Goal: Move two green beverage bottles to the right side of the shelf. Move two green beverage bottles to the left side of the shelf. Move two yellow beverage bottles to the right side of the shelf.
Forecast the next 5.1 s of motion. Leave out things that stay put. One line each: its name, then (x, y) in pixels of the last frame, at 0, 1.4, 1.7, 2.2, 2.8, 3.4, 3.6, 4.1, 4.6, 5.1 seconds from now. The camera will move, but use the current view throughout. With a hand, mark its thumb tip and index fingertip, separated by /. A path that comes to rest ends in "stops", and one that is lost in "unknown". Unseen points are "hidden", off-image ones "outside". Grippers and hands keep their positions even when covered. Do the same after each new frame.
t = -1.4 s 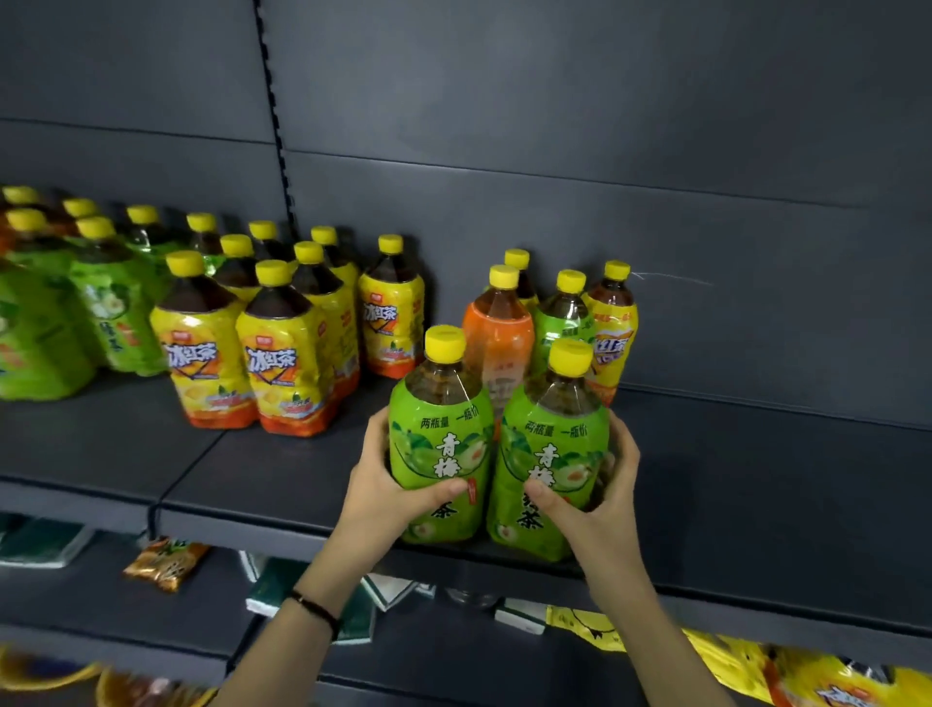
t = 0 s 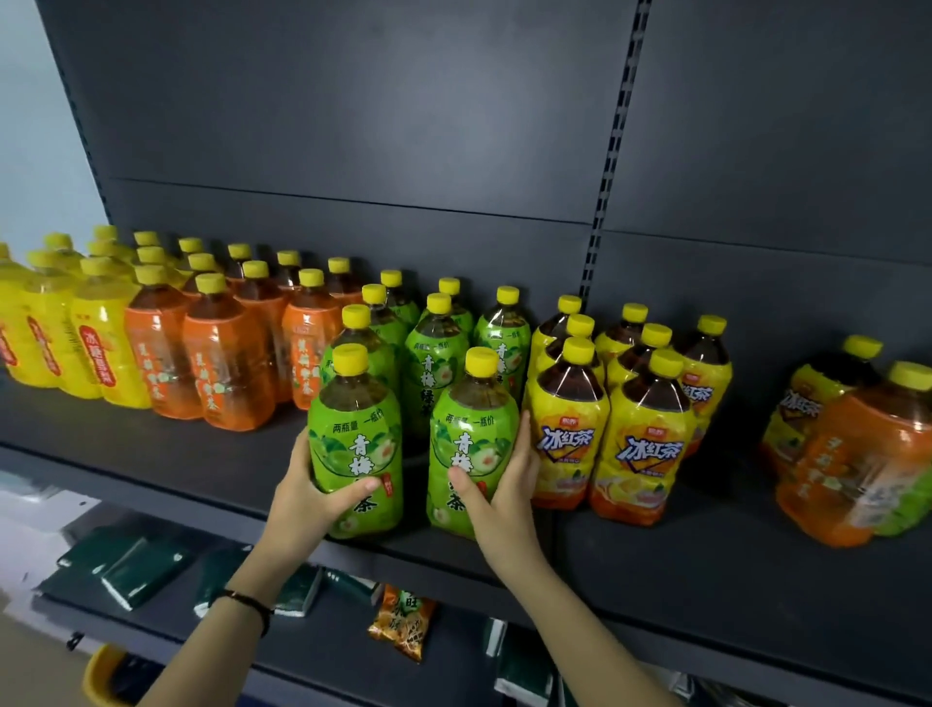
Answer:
green plum tea bottle: (355, 455) (310, 432) (326, 436) (328, 437) (420, 435) (428, 407) (428, 407) (419, 406) stops
green plum tea bottle: (475, 452) (495, 381) (490, 385) (491, 380) stops
left hand: (388, 482)/(335, 418) (310, 464)/(295, 394) (327, 467)/(300, 415) (331, 462)/(299, 426) (338, 411)/(318, 374) (349, 419)/(334, 367) (344, 423)/(330, 369) (390, 476)/(389, 454) (684, 562)/(663, 527) (802, 459)/(775, 431)
right hand: (444, 469)/(524, 410) (477, 392)/(536, 367) (470, 411)/(527, 385) (462, 414)/(511, 382) (391, 439)/(458, 406) (406, 409)/(461, 383) (407, 416)/(460, 395) (482, 491)/(507, 472) (809, 612)/(826, 579) outside

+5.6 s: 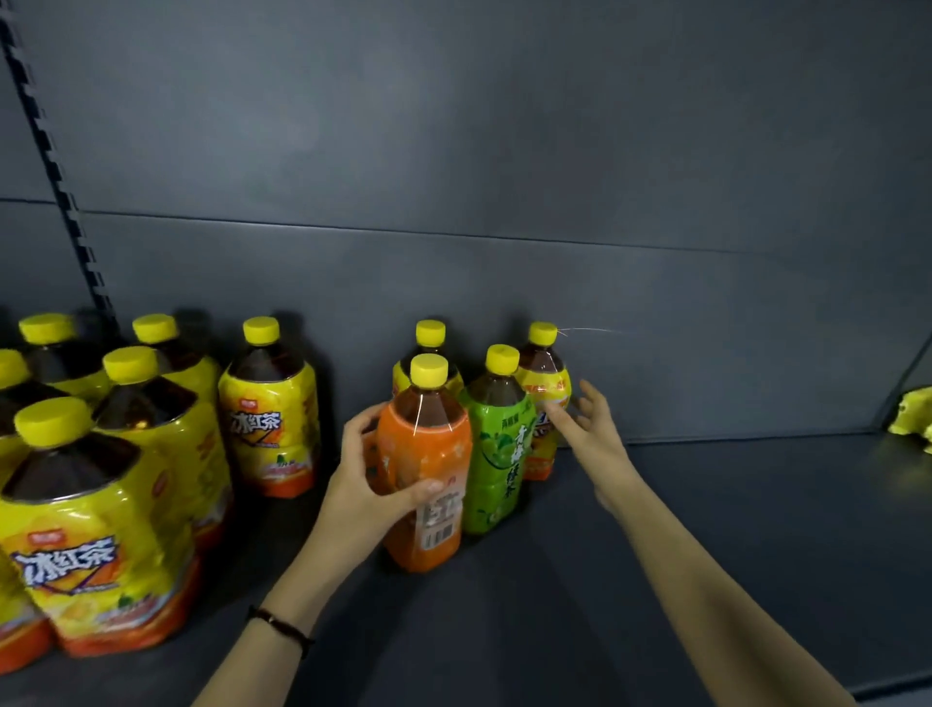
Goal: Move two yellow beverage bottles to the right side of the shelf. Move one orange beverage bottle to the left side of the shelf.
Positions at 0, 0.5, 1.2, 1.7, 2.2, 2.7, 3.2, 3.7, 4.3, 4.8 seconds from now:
yellow iced tea bottle: (543, 404) (586, 427) (621, 465) (636, 502) (543, 573) (311, 540) (251, 462) (245, 412) stops
yellow iced tea bottle: (412, 373) (412, 373) (427, 412) (394, 443) (258, 575) (103, 657) (38, 696) (130, 639) (224, 558) (237, 538)
orange jasmine tea bottle: (425, 469) (455, 465) (502, 451) stops
left hand: (443, 485)/(394, 406) (492, 479)/(424, 409) (453, 406)/(393, 352) (431, 437)/(358, 381) (323, 564)/(174, 526) (155, 660)/outside outside (166, 694)/(8, 572) (15, 595)/outside (4, 604)/outside
right hand: (547, 402)/(577, 378) (580, 420)/(602, 383) (614, 460)/(641, 414) (633, 512)/(647, 447) (552, 598)/(553, 490) (286, 547)/(359, 448) (219, 469)/(306, 401) (113, 603)/(173, 508) (176, 559)/(249, 449) (335, 503)/(382, 452)

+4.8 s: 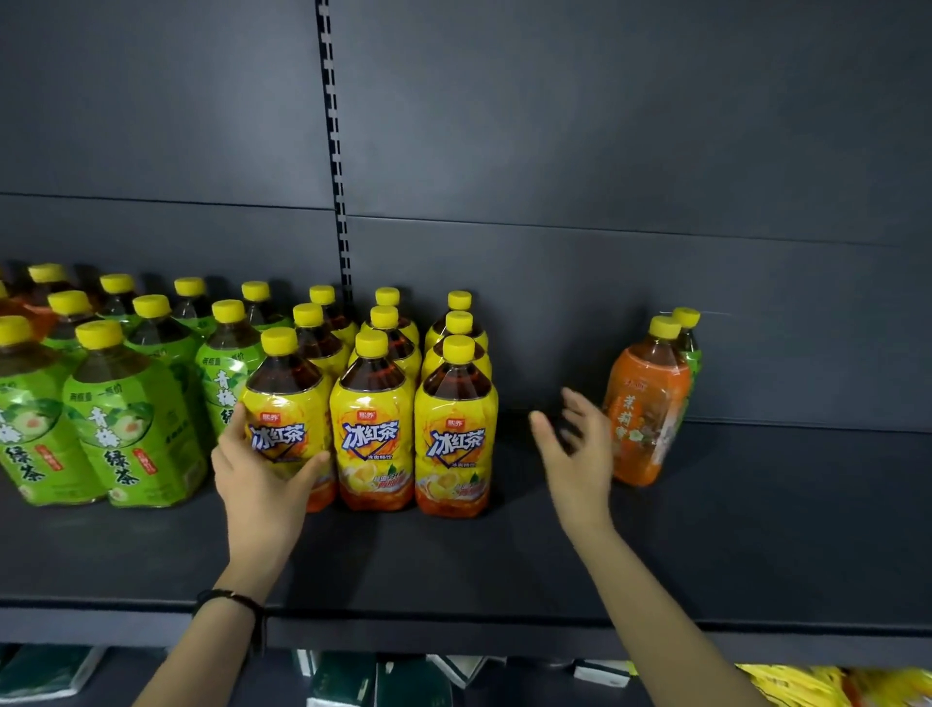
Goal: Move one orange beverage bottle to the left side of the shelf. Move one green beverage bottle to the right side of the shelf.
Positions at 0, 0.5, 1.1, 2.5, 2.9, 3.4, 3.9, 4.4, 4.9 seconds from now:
orange jasmine tea bottle: (645, 405) (641, 407) (566, 487) outside outside outside outside stops
left hand: (328, 460)/(242, 407) (327, 461)/(243, 410) (326, 479)/(293, 455) outside outside outside outside (241, 540)/(243, 503) (583, 508)/(569, 470)
right hand: (533, 417)/(562, 386) (620, 423)/(671, 408) (556, 524)/(594, 470) (101, 445)/(176, 398) (114, 446)/(193, 405) (109, 448)/(194, 405) (127, 457)/(161, 428) (396, 556)/(426, 504) (666, 527)/(681, 494)

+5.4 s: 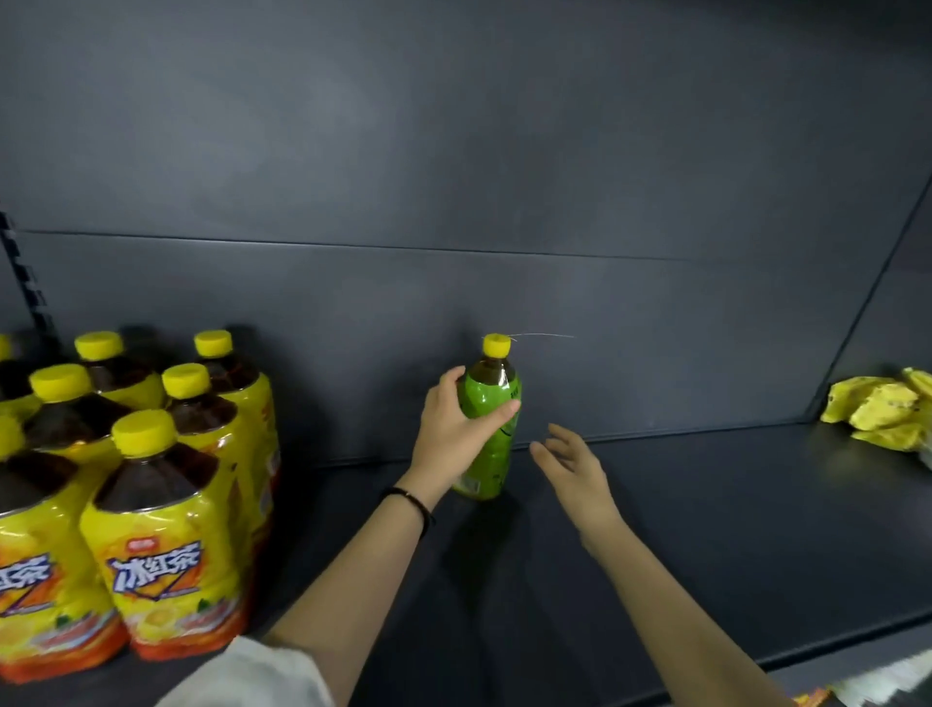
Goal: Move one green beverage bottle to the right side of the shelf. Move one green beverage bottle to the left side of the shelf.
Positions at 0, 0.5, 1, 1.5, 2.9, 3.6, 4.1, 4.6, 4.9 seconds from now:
green plum tea bottle: (488, 423) (477, 456) (373, 598) outside outside outside outside outside outside
left hand: (519, 402)/(470, 366) (494, 447)/(465, 394) (406, 630)/(323, 520) outside outside outside outside outside outside
right hand: (531, 444)/(544, 423) (495, 452)/(496, 430) (430, 601)/(423, 586) (164, 594)/(237, 496) (109, 588)/(200, 510) (118, 584)/(217, 507) (132, 579)/(229, 502) (135, 581)/(222, 510) (164, 599)/(240, 547)

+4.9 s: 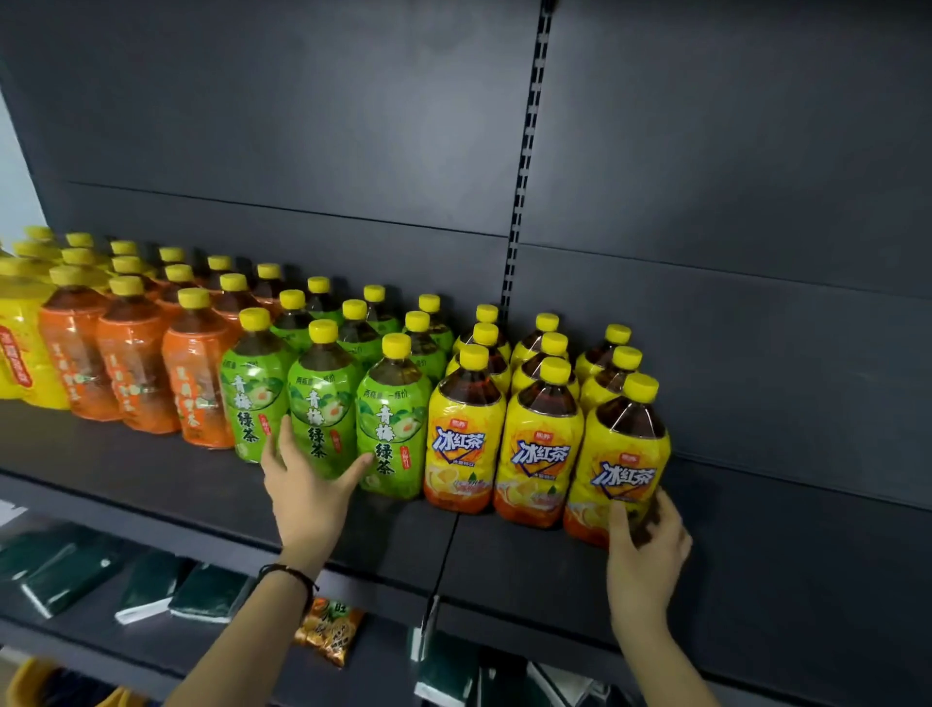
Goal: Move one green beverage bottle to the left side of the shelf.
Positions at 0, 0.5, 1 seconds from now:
left hand: (370, 454)/(286, 415) (277, 421)/(204, 374) (243, 431)/(204, 384)
right hand: (613, 500)/(651, 485) (364, 455)/(456, 426) (377, 456)/(452, 439)

